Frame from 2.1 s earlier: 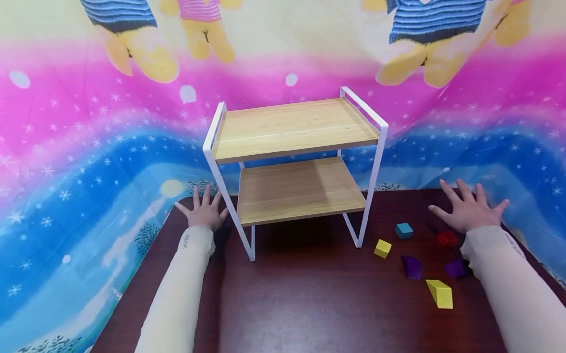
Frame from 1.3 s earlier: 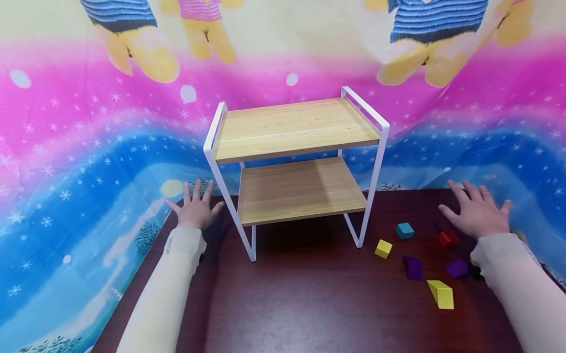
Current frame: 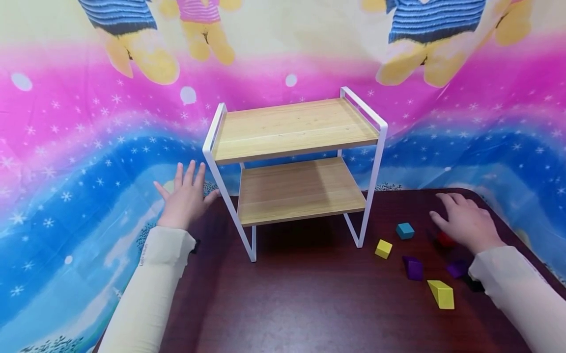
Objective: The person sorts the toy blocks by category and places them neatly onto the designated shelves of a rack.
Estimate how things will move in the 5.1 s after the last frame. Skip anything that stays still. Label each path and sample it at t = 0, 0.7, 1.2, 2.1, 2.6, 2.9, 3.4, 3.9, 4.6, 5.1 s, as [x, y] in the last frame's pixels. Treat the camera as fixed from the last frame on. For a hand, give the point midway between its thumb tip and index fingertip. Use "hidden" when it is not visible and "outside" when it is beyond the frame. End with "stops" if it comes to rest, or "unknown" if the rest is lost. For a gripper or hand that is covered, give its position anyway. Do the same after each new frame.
left hand: [213, 178] [206, 166] [204, 159] unknown
right hand: [438, 205] [424, 218] [417, 223] [409, 226] [409, 226] [406, 226] [406, 230] [402, 229] stops

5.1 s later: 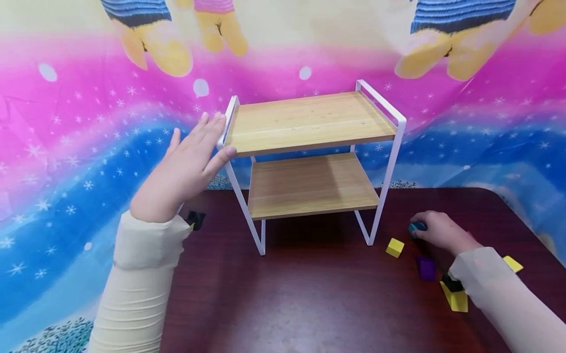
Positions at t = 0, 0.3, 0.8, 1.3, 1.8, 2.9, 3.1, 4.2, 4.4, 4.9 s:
teal cube block: [417, 228] [416, 228] [417, 229] [418, 228] [421, 226] [421, 215] [420, 214] [417, 209] [417, 209] [411, 209]
right hand: [416, 229] [416, 230] [416, 230] [417, 229] [419, 226] [417, 215] [416, 215] [410, 209] [410, 208] [405, 209]

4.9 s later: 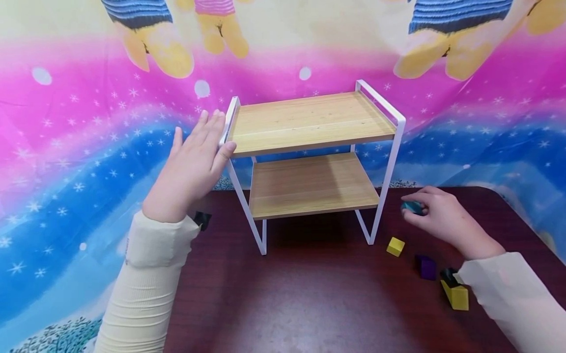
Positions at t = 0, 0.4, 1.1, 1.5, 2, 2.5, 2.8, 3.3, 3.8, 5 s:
teal cube block: [411, 208] [409, 209] [405, 208] [400, 208] [396, 208] [386, 209] [380, 207] [371, 207] [364, 206] [349, 206]
right hand: [406, 208] [404, 209] [400, 210] [395, 209] [391, 209] [380, 209] [374, 207] [367, 205] [360, 205] [346, 203]

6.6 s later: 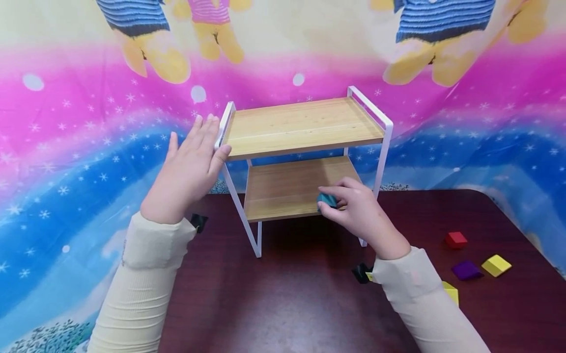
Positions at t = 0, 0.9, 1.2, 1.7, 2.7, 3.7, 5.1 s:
teal cube block: [327, 201] [310, 194] [304, 192] [293, 193] [273, 199] [260, 202] [255, 204]
right hand: [322, 198] [305, 193] [298, 191] [287, 193] [268, 199] [253, 203] [249, 205]

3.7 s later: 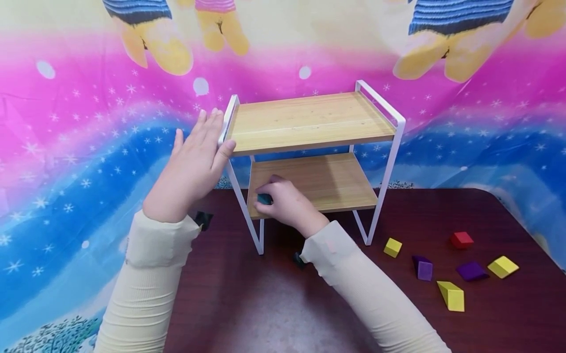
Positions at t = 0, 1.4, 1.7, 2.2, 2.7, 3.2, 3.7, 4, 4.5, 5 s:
right hand: [257, 201] [252, 202] [254, 200] [263, 201] [277, 205] [295, 204] [315, 207] [328, 207] [350, 204] [374, 204]

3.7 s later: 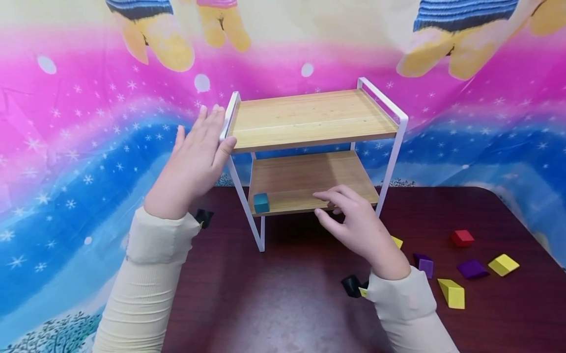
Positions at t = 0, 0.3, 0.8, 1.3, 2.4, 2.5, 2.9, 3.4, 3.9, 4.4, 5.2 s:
right hand: [318, 205] [331, 205] [353, 203] [378, 203] [398, 216] [399, 218] [394, 225] [392, 235] [392, 241] stops

